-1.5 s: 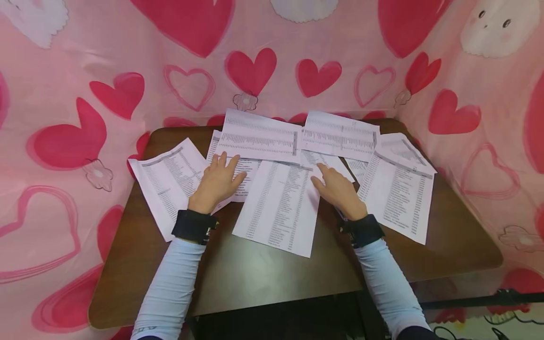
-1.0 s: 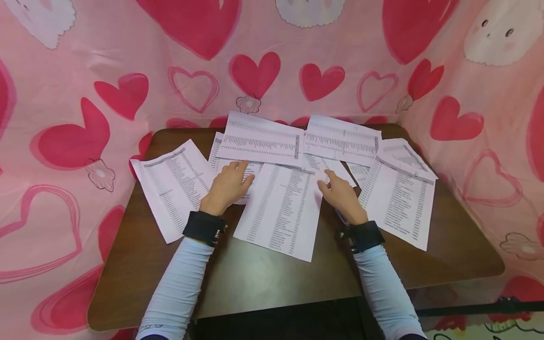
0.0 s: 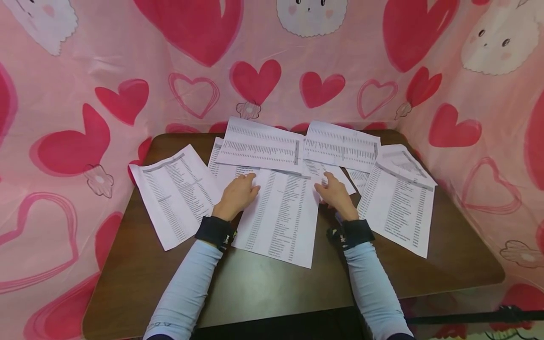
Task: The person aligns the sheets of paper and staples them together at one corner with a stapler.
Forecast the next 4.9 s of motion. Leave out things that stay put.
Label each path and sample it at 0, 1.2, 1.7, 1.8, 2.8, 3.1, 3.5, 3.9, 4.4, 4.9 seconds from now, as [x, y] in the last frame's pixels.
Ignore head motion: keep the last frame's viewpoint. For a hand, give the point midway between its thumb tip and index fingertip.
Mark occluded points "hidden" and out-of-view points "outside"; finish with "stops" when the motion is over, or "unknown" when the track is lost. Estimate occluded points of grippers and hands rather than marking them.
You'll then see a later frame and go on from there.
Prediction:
printed paper sheet: [279, 214] [282, 215] [285, 219] [285, 219] [281, 236] [282, 238] [285, 243] stops
left hand: [252, 181] [249, 183] [251, 192] [250, 194] [242, 217] [242, 214] [226, 201] [207, 195] [181, 193] [148, 187]
right hand: [318, 179] [311, 179] [313, 183] [313, 183] [304, 194] [304, 189] [293, 183] [283, 181] [260, 182] [231, 179]

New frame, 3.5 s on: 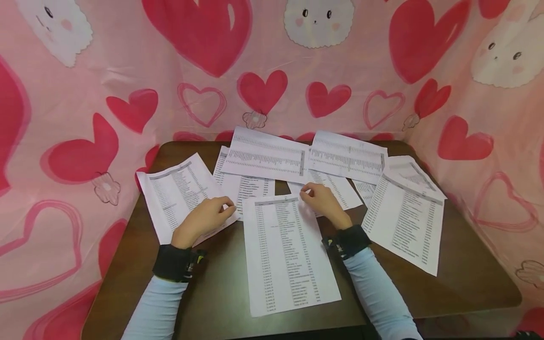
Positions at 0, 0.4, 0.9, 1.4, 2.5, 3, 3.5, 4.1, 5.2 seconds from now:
printed paper sheet: [184, 200] [184, 200] [184, 200] [184, 200] [194, 207] [196, 206] [203, 203] [215, 193] [246, 191]
left hand: [230, 211] [212, 204] [186, 201] [154, 195] [142, 205] [142, 203] [148, 200] [159, 191] [193, 182]
right hand: [298, 193] [288, 191] [265, 192] [235, 188] [220, 187] [215, 192] [225, 194] [237, 185] [274, 191]

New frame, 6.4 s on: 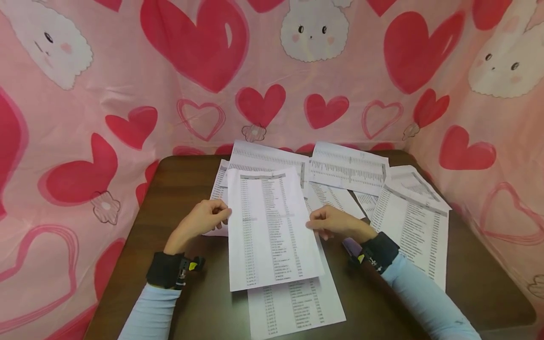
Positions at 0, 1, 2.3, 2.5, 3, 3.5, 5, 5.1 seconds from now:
printed paper sheet: [271, 226] [281, 248] [288, 266] stops
left hand: [225, 216] [232, 243] [237, 257] [239, 258] [239, 258] [240, 250] [228, 210] [228, 205]
right hand: [309, 231] [320, 254] [322, 268] [322, 269] [324, 269] [318, 261] [318, 209] [317, 203]

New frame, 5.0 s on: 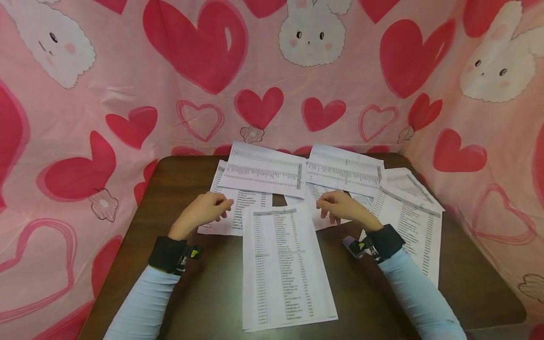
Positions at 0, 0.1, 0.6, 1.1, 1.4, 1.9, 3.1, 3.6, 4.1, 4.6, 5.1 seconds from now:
left hand: [226, 208] [225, 203] [225, 183] [221, 171] [221, 171] [217, 168] [221, 175] [221, 175] [221, 173] [225, 162] [227, 158]
right hand: [314, 208] [313, 203] [308, 186] [309, 182] [306, 182] [306, 184] [301, 182] [298, 181] [301, 178] [300, 175] [297, 174]

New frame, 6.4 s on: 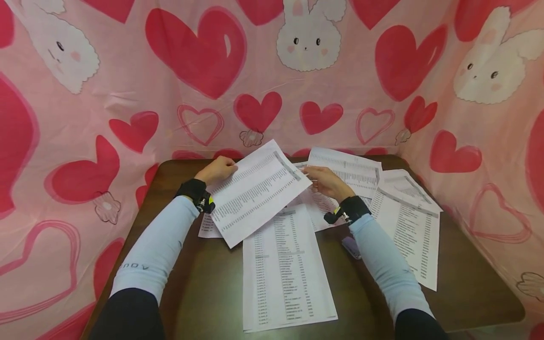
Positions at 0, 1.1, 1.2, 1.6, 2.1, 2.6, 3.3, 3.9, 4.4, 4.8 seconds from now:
printed paper sheet: [258, 191] [265, 187] [266, 187] [270, 194] [274, 202] [277, 207] [279, 228] [280, 239] [279, 246] [279, 251]
left hand: [232, 170] [232, 175] [233, 177] [234, 190] [233, 203] [233, 210] [233, 235] [232, 246] [232, 253] [231, 257]
right hand: [299, 171] [298, 172] [299, 172] [301, 176] [302, 179] [304, 184] [303, 198] [302, 208] [302, 213] [300, 218]

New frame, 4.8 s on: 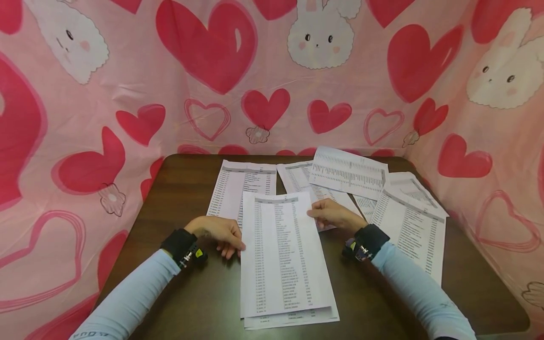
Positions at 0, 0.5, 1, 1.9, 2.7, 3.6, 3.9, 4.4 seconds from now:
left hand: [236, 255] [237, 257] [237, 259] [244, 228] [221, 184] [203, 184] [203, 191] [208, 196]
right hand: [305, 217] [305, 221] [305, 222] [298, 199] [282, 182] [278, 188] [275, 190] [272, 189]

